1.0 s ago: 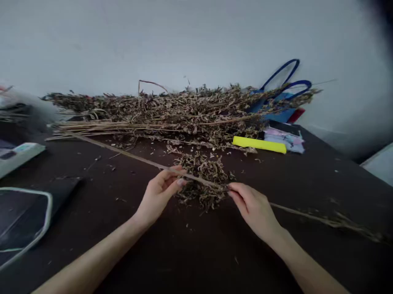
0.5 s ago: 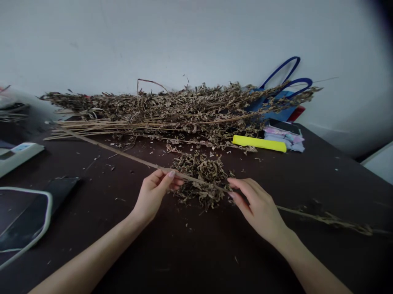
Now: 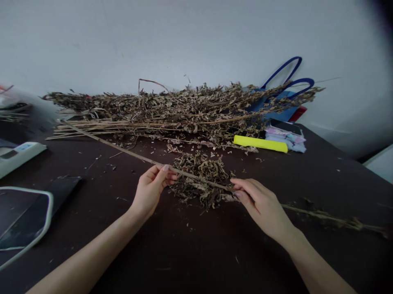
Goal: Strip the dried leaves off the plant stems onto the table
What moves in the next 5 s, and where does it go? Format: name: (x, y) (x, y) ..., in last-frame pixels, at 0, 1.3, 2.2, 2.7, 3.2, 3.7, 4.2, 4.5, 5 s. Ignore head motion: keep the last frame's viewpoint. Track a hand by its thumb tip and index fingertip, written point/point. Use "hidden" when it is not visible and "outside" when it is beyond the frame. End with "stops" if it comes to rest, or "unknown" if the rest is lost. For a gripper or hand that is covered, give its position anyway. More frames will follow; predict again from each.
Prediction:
long dried plant stem: (201, 180) (200, 179) (200, 179) (201, 171) (200, 169) (201, 178) (200, 192) (200, 192) (200, 184)
left hand: (168, 167)/(171, 169) (172, 172)/(171, 167) (169, 171)/(172, 167) (172, 173)/(175, 165) (170, 173)/(171, 161) (177, 176)/(181, 171) (191, 192)/(189, 185) (190, 192)/(190, 189) (183, 188)/(192, 184)
right hand: (239, 192)/(232, 182) (237, 194)/(231, 190) (236, 194)/(230, 190) (239, 191)/(232, 186) (239, 189)/(233, 184) (236, 194)/(229, 188) (230, 200)/(224, 196) (229, 201)/(223, 196) (234, 198)/(226, 193)

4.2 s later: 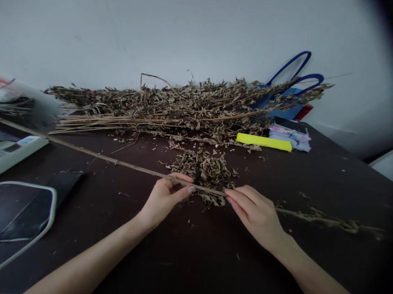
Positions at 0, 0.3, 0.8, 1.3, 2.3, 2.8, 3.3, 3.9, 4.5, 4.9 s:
long dried plant stem: (203, 189) (203, 189) (202, 181) (203, 175) (201, 181) (201, 195) (201, 196) (200, 187) (200, 191) (198, 176)
left hand: (194, 188)/(192, 182) (193, 189)/(192, 186) (185, 184)/(194, 181) (188, 195)/(190, 199) (200, 201)/(201, 193) (201, 197)/(203, 194) (200, 199)/(203, 198) (193, 195)/(196, 193) (194, 189)/(195, 187) (176, 170)/(179, 170)
right hand: (233, 198)/(227, 193) (232, 198)/(225, 194) (237, 196)/(229, 190) (241, 192)/(233, 187) (237, 196)/(229, 190) (228, 202)/(219, 198) (227, 204)/(217, 199) (233, 199)/(224, 193) (229, 202)/(219, 192) (261, 204)/(255, 191)

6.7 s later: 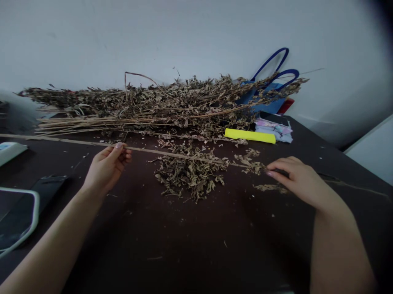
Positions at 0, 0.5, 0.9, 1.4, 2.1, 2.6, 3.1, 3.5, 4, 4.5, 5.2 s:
long dried plant stem: (157, 152) (165, 157) (165, 162) (165, 164) (167, 152) (166, 154) (163, 164) (158, 170) stops
left hand: (123, 146)/(127, 147) (148, 159)/(149, 151) (155, 164)/(155, 159) (154, 165)/(155, 161) (166, 175)/(170, 162) (171, 208)/(182, 200) (175, 184)/(179, 171) (170, 175)/(169, 169) (171, 176)/(168, 172) (168, 173)/(167, 170) (167, 174)/(164, 170)
right hand: (267, 173)/(267, 172) (254, 173)/(253, 175) (251, 176)/(251, 178) (251, 177)/(249, 179) (254, 173)/(252, 174) (253, 173)/(251, 174) (243, 176)/(241, 179) (232, 184)/(229, 186) (230, 184)/(227, 188) stops

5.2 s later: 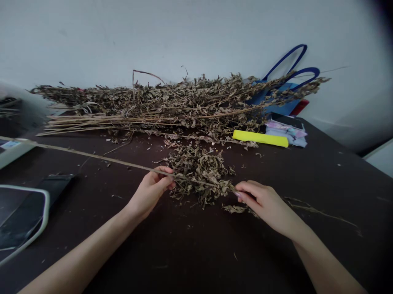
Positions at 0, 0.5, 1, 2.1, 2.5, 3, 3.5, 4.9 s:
long dried plant stem: (165, 173) (165, 172) (165, 173) (165, 164) (164, 168) (166, 149) (162, 166) (158, 168)
left hand: (175, 178)/(172, 173) (175, 177)/(172, 172) (175, 179)/(173, 172) (171, 174)/(172, 171) (167, 171)/(170, 170) (174, 181)/(183, 167) (177, 178)/(182, 173) (181, 183)/(181, 179)
right hand: (239, 193)/(237, 198) (238, 193)/(235, 198) (239, 192)/(236, 198) (244, 188)/(241, 193) (243, 189)/(240, 194) (244, 187)/(245, 194) (242, 188)/(238, 189) (234, 193)/(226, 190)

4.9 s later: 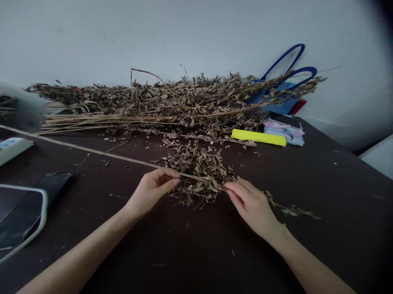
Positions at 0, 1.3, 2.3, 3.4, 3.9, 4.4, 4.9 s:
long dried plant stem: (157, 167) (152, 163) (156, 167) (153, 167) (158, 140) (154, 154) (149, 163)
left hand: (179, 182)/(179, 178) (182, 173)/(181, 175) (196, 183)/(192, 176) (183, 181)/(190, 182) (183, 184)/(191, 184) (193, 183)/(196, 174) (195, 187)/(201, 187)
right hand: (232, 191)/(224, 189) (229, 193)/(219, 189) (226, 192)/(218, 189) (224, 193)/(217, 192) (235, 186)/(226, 185) (229, 191)/(224, 191) (226, 193)/(220, 197)

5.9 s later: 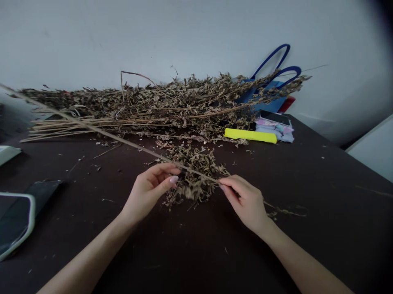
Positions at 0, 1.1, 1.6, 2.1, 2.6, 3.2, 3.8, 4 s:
long dried plant stem: (144, 150) (138, 161) (136, 160) (134, 160) (137, 166) (140, 169) (138, 173) (140, 177)
left hand: (176, 178)/(178, 169) (165, 168)/(167, 172) (163, 165)/(164, 170) (161, 164)/(163, 167) (170, 172)/(170, 173) (179, 179)/(181, 182) (182, 184)/(187, 189) (184, 185)/(188, 186)
right hand: (227, 186)/(219, 185) (239, 178)/(232, 178) (240, 185)/(236, 186) (238, 187)/(236, 192) (234, 186)/(232, 191) (223, 183)/(217, 184) (205, 188)/(201, 193) (206, 188)/(200, 192)

